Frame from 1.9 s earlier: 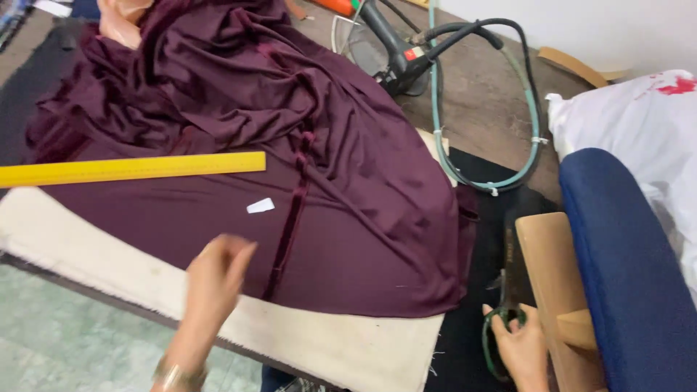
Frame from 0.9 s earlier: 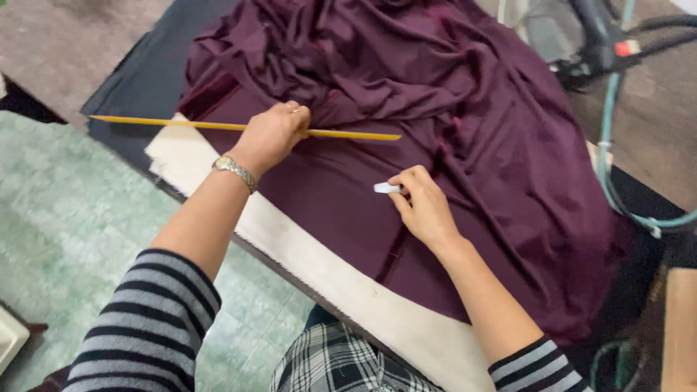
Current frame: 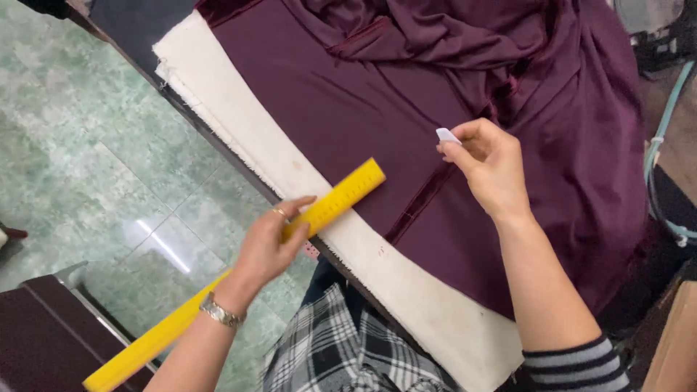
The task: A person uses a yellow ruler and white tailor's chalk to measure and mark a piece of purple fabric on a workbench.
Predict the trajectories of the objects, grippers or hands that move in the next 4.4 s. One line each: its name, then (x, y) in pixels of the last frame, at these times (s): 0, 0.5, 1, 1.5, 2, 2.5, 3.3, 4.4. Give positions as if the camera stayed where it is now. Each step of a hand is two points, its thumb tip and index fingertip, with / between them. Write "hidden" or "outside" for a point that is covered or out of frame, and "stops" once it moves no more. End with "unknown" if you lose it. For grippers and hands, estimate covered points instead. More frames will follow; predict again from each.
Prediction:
yellow ruler: (234, 277) (256, 317) (264, 314) (269, 311) (269, 301) (284, 311) (290, 311) (260, 285)
white tailor's chalk: (448, 136) (409, 172) (404, 185) (396, 186) (425, 177) (422, 190) (413, 204) (390, 175)
left hand: (310, 224)/(313, 199) (326, 253)/(334, 225) (330, 249)/(336, 223) (332, 250)/(338, 224) (327, 245)/(334, 221) (342, 258)/(348, 235) (343, 258)/(346, 229) (320, 233)/(328, 212)
right hand: (441, 147)/(446, 136) (409, 173)/(403, 168) (404, 186)/(400, 180) (396, 186)/(392, 183) (425, 179)/(419, 174) (422, 198)/(414, 180) (412, 196)/(406, 196) (391, 171)/(385, 164)

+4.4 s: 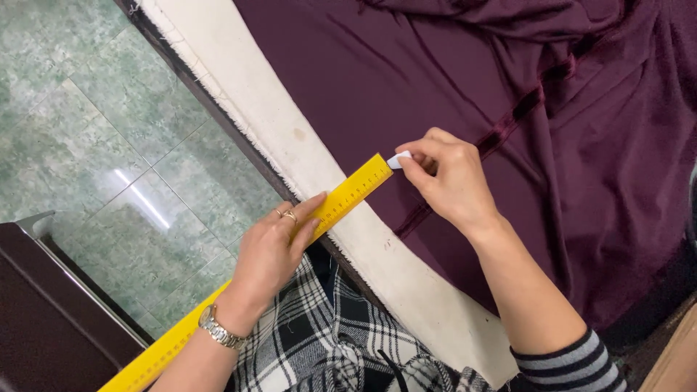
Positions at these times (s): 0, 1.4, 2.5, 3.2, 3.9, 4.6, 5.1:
yellow ruler: (234, 290) (197, 254) (147, 218) (138, 173) (125, 170) (108, 132) (84, 139)
white tailor's chalk: (399, 160) (377, 132) (349, 85) (341, 54) (328, 50) (317, 18) (304, 10)
left hand: (313, 224)/(325, 199) (285, 185)/(299, 165) (257, 150)/(273, 132) (240, 118)/(250, 94) (236, 112)/(248, 91) (212, 77)/(222, 56) (212, 77)/(223, 57)
right hand: (406, 158)/(400, 149) (384, 126)/(376, 122) (355, 83)/(346, 75) (349, 52)/(340, 46) (336, 47)/(328, 43) (325, 18)/(316, 10) (314, 8)/(305, 3)

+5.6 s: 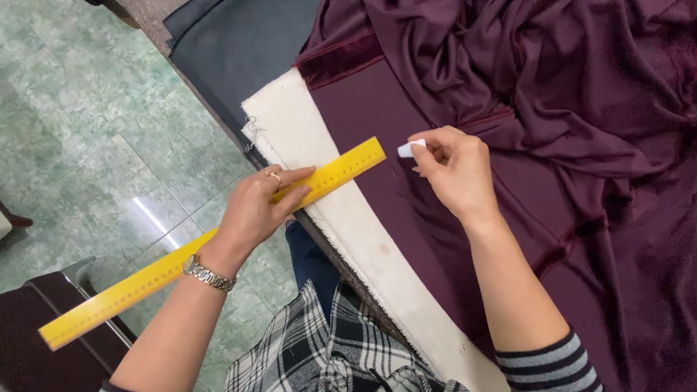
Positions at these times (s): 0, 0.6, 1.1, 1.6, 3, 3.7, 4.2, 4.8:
yellow ruler: (213, 244) (205, 249) (198, 218) (192, 214) (164, 193) (161, 159) (153, 163) (138, 98)
white tailor's chalk: (411, 148) (390, 141) (398, 131) (381, 116) (361, 95) (357, 67) (353, 67) (425, 155)
left hand: (302, 187)/(314, 171) (303, 186)/(313, 169) (288, 164)/(298, 148) (288, 159)/(297, 143) (269, 132)/(279, 118) (254, 107)/(264, 96) (257, 105)/(269, 96) (217, 3)/outside
right hand: (418, 150)/(409, 142) (397, 139)/(389, 132) (405, 133)/(397, 126) (385, 116)/(379, 108) (368, 89)/(361, 87) (361, 67)/(356, 61) (358, 65)/(353, 60) (429, 159)/(424, 164)

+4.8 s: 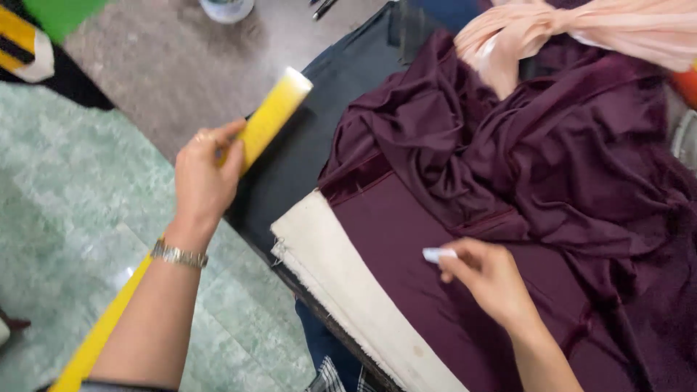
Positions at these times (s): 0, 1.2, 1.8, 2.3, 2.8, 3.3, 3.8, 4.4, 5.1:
yellow ruler: (176, 237) (276, 158) stops
white tailor's chalk: (438, 255) outside outside outside outside outside outside outside outside
purple fabric garment: (534, 223) (596, 293) (612, 290) (676, 289) outside (563, 242) (535, 262) (532, 244) (563, 262)
left hand: (243, 147)/(248, 131) (569, 389)/(579, 391) (638, 337)/(666, 337) (447, 172)/(480, 139) outside (372, 207)/(414, 192) (347, 225)/(365, 202) (432, 134)/(432, 126) (340, 202)/(323, 208)
right hand: (442, 260)/(438, 263) outside outside outside outside outside outside outside outside

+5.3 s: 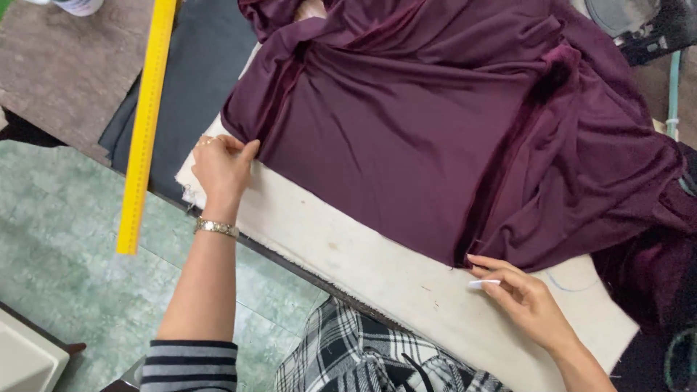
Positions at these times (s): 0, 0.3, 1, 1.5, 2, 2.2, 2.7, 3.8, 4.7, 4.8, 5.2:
yellow ruler: (147, 109) (147, 109) (147, 109) (147, 109) (147, 109) (147, 109) (147, 109) (316, 217) (289, 215) (280, 216) (207, 262)
white tailor's chalk: (484, 283) (486, 285) (487, 276) (452, 241) (468, 234) (497, 198) (462, 207) (351, 144) (333, 144) (321, 139) (248, 112)
purple fabric garment: (452, 125) (448, 126) (451, 129) (454, 124) (457, 123) (450, 129) (438, 116) (438, 116) (373, 89) (364, 89) (354, 93)
left hand: (252, 142)/(240, 150) (228, 138)/(220, 147) (275, 160)/(271, 148) (282, 104)/(281, 85) (288, 89)/(276, 75) (339, 142)/(338, 111) (307, 164)/(294, 126) (236, 259)/(218, 257) (216, 115)/(207, 117) (217, 118)/(207, 115) (261, 200)/(254, 187)
right hand: (486, 287)/(471, 287) (489, 287)/(474, 287) (490, 278)/(475, 279) (456, 241)/(445, 246) (475, 229)/(463, 229) (500, 199)/(489, 198) (474, 199)/(465, 201) (360, 142)/(360, 144) (336, 144)/(339, 147) (323, 140)/(326, 141) (256, 103)/(258, 111)

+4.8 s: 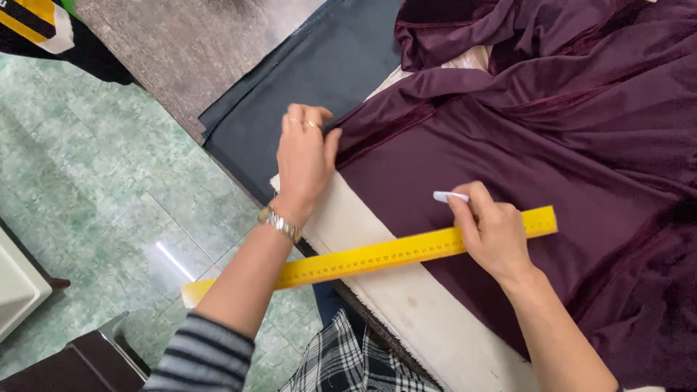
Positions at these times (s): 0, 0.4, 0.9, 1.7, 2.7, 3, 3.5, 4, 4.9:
yellow ruler: (372, 258) (282, 283) (230, 269) (226, 258) (206, 277) (243, 285) (243, 286) (244, 303) (265, 316)
white tailor's chalk: (450, 197) (391, 150) (408, 111) (392, 140) (379, 161) (399, 162) (385, 163) (404, 186) (399, 180)
left hand: (343, 139)/(335, 133) (372, 244)/(361, 223) (288, 210)/(285, 184) (291, 204)/(298, 183) (291, 208)/(298, 188) (306, 229)/(312, 209) (308, 228)/(314, 208) (318, 240)/(323, 221) (333, 252)/(339, 233)
right hand: (453, 199)/(454, 201) (406, 146)/(401, 152) (412, 103)/(409, 113) (395, 138)/(391, 134) (381, 154)/(375, 156) (401, 161)/(395, 159) (390, 162)/(385, 158) (407, 180)/(399, 178) (407, 179)/(398, 177)

